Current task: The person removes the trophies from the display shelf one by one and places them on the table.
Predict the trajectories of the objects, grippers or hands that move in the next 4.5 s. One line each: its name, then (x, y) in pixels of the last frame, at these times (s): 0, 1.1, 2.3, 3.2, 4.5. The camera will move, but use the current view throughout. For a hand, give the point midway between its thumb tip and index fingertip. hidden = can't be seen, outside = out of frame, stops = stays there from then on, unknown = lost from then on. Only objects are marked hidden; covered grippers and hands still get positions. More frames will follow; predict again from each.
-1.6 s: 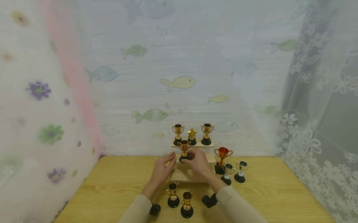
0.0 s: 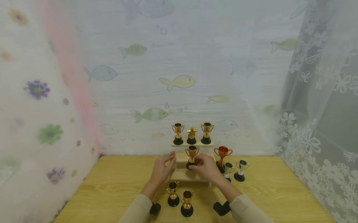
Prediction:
small gold cup trophy: (192, 157) (194, 172) (194, 182) (192, 187) (191, 188)
right hand: (189, 163) (192, 180) (192, 190) (189, 196) (190, 199)

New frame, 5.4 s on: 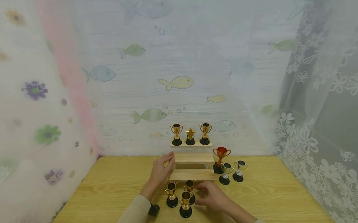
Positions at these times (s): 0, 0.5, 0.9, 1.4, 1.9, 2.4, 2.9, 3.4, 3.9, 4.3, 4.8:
right hand: (194, 196) (198, 189) (201, 175) (206, 158) (207, 142) (204, 139) (203, 139) (202, 139) (202, 139) (202, 141) (201, 143)

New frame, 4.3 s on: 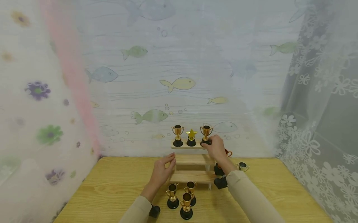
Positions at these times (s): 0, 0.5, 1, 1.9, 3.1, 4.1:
small gold cup trophy: (206, 136) (205, 137) (206, 138) (206, 145) (207, 158) (210, 167)
right hand: (203, 142) (202, 144) (202, 145) (202, 153) (203, 167) (205, 175)

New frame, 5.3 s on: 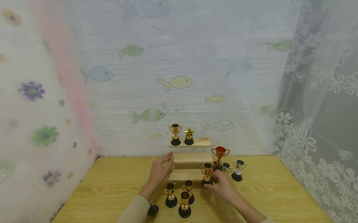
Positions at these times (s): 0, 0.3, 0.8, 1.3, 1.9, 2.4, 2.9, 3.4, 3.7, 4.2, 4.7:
small gold cup trophy: (208, 175) (206, 178) (205, 185) (202, 191) (202, 197) stops
right hand: (204, 184) (204, 187) (203, 194) (201, 200) (198, 205) (199, 206) (204, 203) (209, 189) (209, 179) (203, 151) (194, 141)

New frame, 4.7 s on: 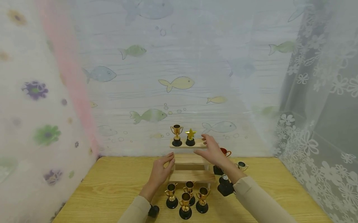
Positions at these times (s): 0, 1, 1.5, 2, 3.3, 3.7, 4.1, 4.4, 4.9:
gold star trophy: (190, 136) (190, 136) (191, 136) (190, 137) (193, 139) (194, 141) (196, 143) (197, 148) (199, 153)
right hand: (196, 142) (190, 142) (189, 142) (188, 141) (190, 145) (191, 148) (195, 151) (199, 155) (199, 162)

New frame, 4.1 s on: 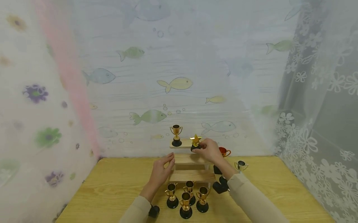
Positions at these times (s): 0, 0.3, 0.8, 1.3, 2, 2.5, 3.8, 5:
gold star trophy: (196, 143) (197, 147) (198, 153) (200, 159) (204, 166) (207, 174) (213, 185) (211, 191)
right hand: (194, 151) (198, 155) (199, 162) (200, 168) (202, 174) (204, 180) (209, 193) (208, 198)

